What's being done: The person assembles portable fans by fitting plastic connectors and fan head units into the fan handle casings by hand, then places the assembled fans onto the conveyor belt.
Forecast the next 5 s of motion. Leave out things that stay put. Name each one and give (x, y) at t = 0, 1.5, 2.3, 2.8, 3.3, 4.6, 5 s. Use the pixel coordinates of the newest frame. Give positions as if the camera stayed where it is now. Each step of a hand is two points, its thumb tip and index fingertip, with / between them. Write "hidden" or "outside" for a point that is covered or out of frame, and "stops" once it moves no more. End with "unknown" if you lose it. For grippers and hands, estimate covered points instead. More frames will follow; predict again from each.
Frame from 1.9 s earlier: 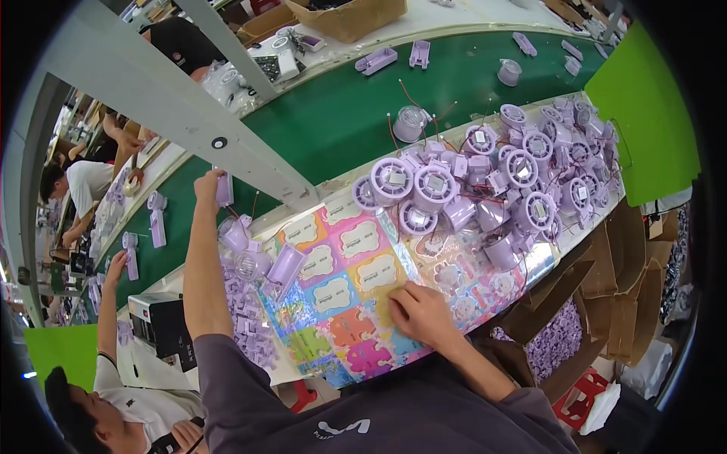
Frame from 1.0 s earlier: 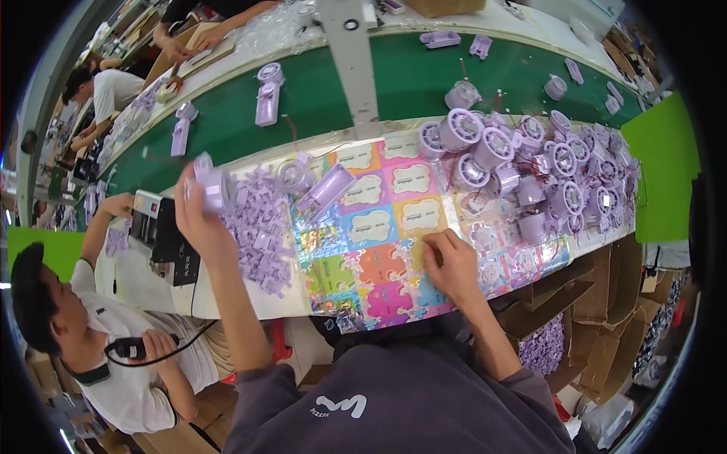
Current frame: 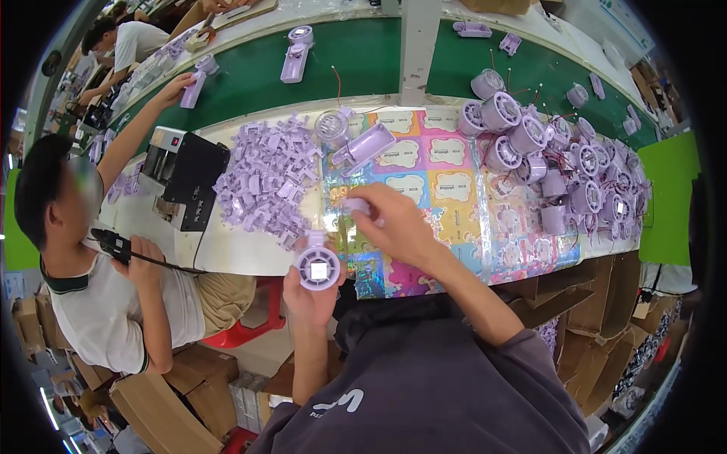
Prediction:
round lilac fan head: (318, 269) (378, 244) (476, 229) (484, 219) (479, 227) (306, 42) (282, 46)
lilac handle casing: (365, 148) (365, 148) (408, 159) (427, 205) (429, 215) (304, 73) (277, 76)
small lilac connector: (356, 205) (395, 214) (471, 211) (463, 209) (455, 220) hidden (280, 60)
left hand: (279, 265)/(305, 238) (375, 220)/(374, 219) (382, 184)/(391, 146) (419, 220)/(430, 183) (436, 234)/(437, 204) (297, 54)/(291, 43) (395, 84)/(414, 67)
right hand: (358, 212)/(351, 193) (400, 231)/(398, 211) (456, 243)/(479, 205) (467, 231)/(481, 185) (479, 234)/(466, 195) (445, 228)/(450, 220) (445, 227)/(450, 217)

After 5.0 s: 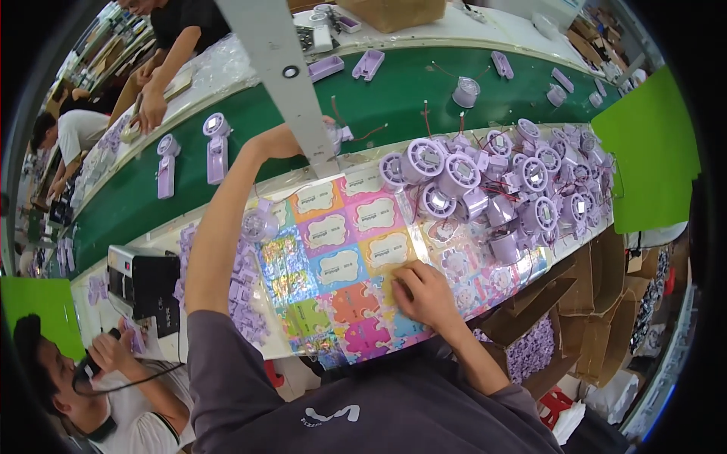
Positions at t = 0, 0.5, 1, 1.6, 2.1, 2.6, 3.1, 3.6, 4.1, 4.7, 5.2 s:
round lilac fan head: (331, 140) (331, 140) (288, 123) (294, 340) (293, 304) (311, 326) (319, 336) (327, 337) (354, 337) (434, 269) (430, 272)
small lilac connector: hidden hidden hidden hidden (338, 237) (368, 324) (357, 326) (334, 301) (361, 309) (455, 255) (448, 253)
left hand: (319, 146)/(336, 121) (333, 125)/(328, 109) (294, 132)/(278, 101) (313, 340)/(296, 331) (326, 322)/(327, 297) (301, 353)/(285, 332) (328, 299)/(308, 295) (314, 294)/(309, 285) (349, 312)/(350, 309) (322, 204)/(321, 200) (216, 116)/(217, 102)
right hand: (396, 285)/(398, 275) (400, 279)/(401, 271) (399, 277)/(399, 270) (262, 269)/(265, 253) (339, 240)/(345, 237) (369, 335)/(363, 316) (359, 336)/(358, 315) (331, 306)/(329, 294) (360, 316)/(355, 301) (463, 256)/(460, 248) (452, 257)/(454, 246)

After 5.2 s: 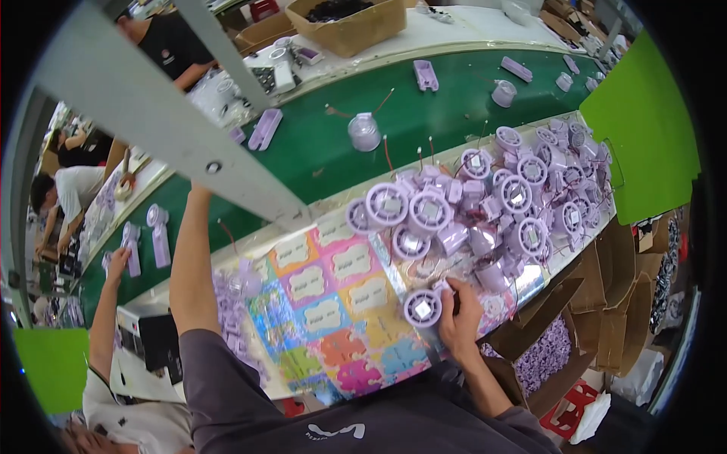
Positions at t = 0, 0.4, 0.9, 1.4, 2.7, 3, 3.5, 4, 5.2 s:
round lilac fan head: (423, 308) (435, 316) (436, 311) (443, 297) (445, 284) stops
small lilac connector: (442, 287) (452, 290) (454, 288) (458, 269) hidden hidden hidden hidden (451, 273)
round lilac fan head: (243, 281) (243, 281) (243, 281) (243, 281) (311, 370) (315, 392) (322, 377) (315, 376) (350, 398)
lilac handle casing: (236, 135) (270, 128) (237, 195) (289, 296) (322, 279) stops
lilac handle casing: (265, 129) (265, 129) (246, 194) (314, 307) (347, 285) stops
left hand: (221, 166)/(221, 153) (274, 136)/(267, 137) (227, 182)/(224, 170) (301, 318)/(288, 313) (275, 366)/(287, 342) (308, 391)/(308, 363) (322, 369)/(312, 352) (317, 368)/(312, 351) (363, 381)/(359, 375)
right hand: (446, 290)/(447, 279) (460, 297)/(460, 290) (455, 292)/(456, 282) (465, 278)/(462, 261) (345, 326)/(337, 323) (262, 327)/(256, 320) (264, 321)/(258, 313) (261, 316)/(257, 310) (370, 389)/(366, 374)

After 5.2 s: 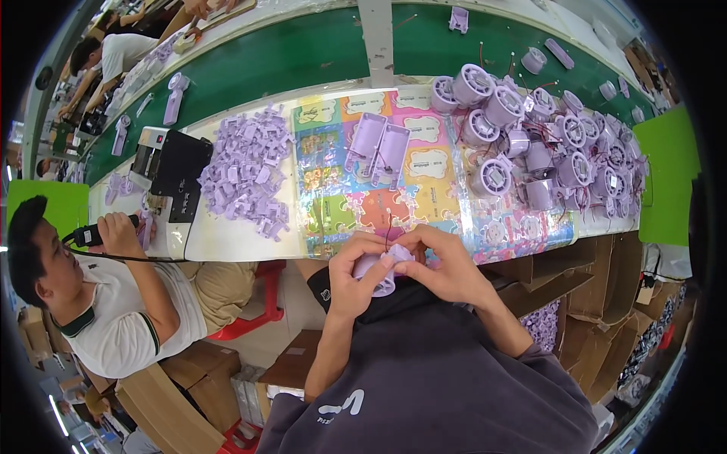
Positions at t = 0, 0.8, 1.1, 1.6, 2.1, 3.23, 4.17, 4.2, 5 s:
round lilac fan head: (374, 274) (453, 238) (444, 243) (436, 230) (427, 222) (433, 207) (269, 50) (259, 50) (246, 53)
small lilac connector: (398, 255) (468, 209) (451, 215) (406, 229) (389, 230) (402, 221) (264, 71) (254, 72) (247, 67)
lilac handle casing: (366, 141) (366, 141) (355, 143) (345, 217) (365, 232) (379, 237) (267, 91) (257, 90) (247, 80)
round lilac fan head: (420, 43) (420, 43) (420, 43) (420, 43) (420, 43) (420, 43) (420, 43) (420, 43) (310, 83)
left hand: (389, 259)/(385, 251) (354, 172)/(377, 142) (331, 162)/(352, 146) (347, 230)/(346, 196) (371, 253)/(377, 209) (393, 234)/(397, 204) (261, 66)/(258, 76) (258, 65)/(251, 73) (316, 96)/(320, 73)
right hand: (397, 268)/(397, 248) (426, 245)/(448, 214) (422, 250)/(443, 217) (415, 243)/(436, 197) (422, 237)/(405, 198) (431, 218)/(401, 182) (428, 212)/(432, 198) (427, 213)/(431, 198) (406, 178)/(404, 170)

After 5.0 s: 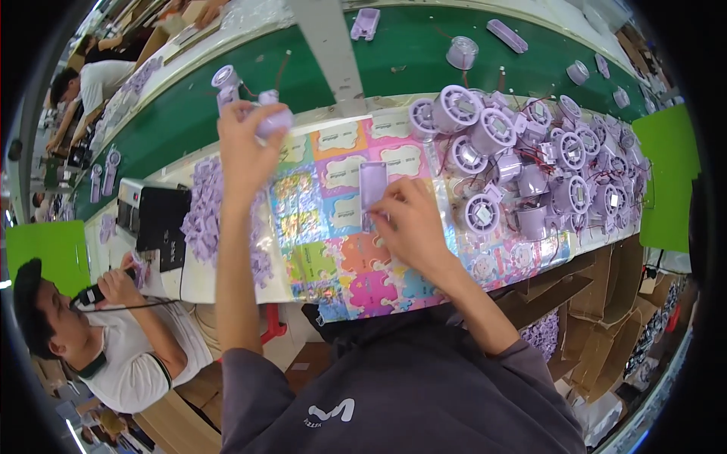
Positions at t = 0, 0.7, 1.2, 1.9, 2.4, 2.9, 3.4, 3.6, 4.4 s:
lilac handle casing: (374, 192) (373, 192) (374, 192) (375, 192) (372, 194) (368, 196) (371, 199) (365, 203) (365, 203)
round lilac fan head: (273, 120) (298, 229) (300, 227) (303, 223) (305, 221) stops
small lilac connector: (246, 127) (246, 127) (246, 127) (246, 127) (246, 127) (246, 127) (246, 127) (255, 142) (315, 232)
left hand: (280, 134)/(281, 110) (330, 228)/(319, 199) (330, 225)/(318, 197) (330, 226)/(318, 197) (329, 225)/(318, 197) (330, 224)/(318, 196) (304, 202)/(285, 178) (255, 126)/(248, 109) (332, 237)/(308, 208)
right hand: (383, 217)/(380, 209) (384, 208)/(381, 200) (384, 209)/(381, 202) (390, 206)/(382, 198) (383, 207)/(385, 201) (379, 209)/(381, 205) (382, 213)/(383, 208) (387, 218)/(385, 204) (385, 259)/(388, 236)

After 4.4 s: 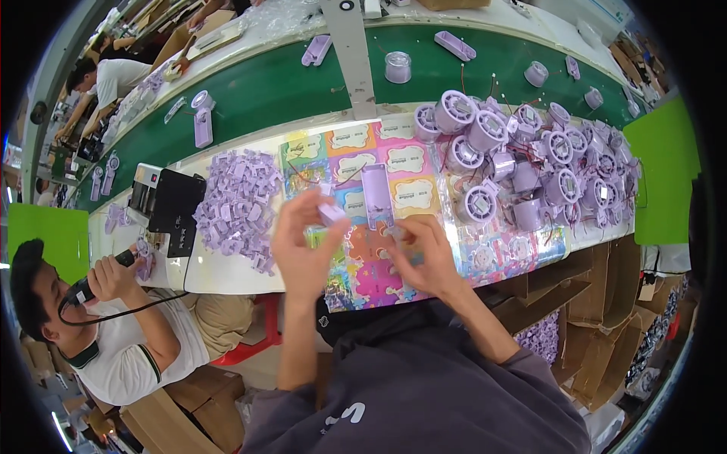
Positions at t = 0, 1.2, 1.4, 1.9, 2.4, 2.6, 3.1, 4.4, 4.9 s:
round lilac fan head: (321, 204) (367, 268) (368, 277) (369, 294) (368, 299) (355, 267) (421, 222) (412, 228) (403, 256)
small lilac connector: (332, 213) (404, 249) (398, 254) (384, 272) (389, 276) (357, 240) (411, 220) (400, 221) (378, 263)
lilac handle casing: (317, 50) (317, 50) (317, 50) (317, 50) (317, 50) (317, 50) (317, 50) (345, 224) (350, 254)
left hand: (347, 220)/(326, 191) (343, 271)/(339, 225) (344, 283)/(342, 237) (366, 272)/(362, 263) (371, 277)/(363, 274) (335, 240)/(335, 242) (288, 92)/(282, 86) (313, 244)/(315, 201) (339, 264)/(345, 222)
right hand: (393, 248)/(397, 223) (385, 250)/(394, 230) (385, 255)/(391, 238) (378, 274)/(380, 251) (382, 278)/(376, 261) (381, 256)/(384, 228) (400, 235)/(424, 200) (394, 241)/(419, 205) (397, 270)/(393, 230)

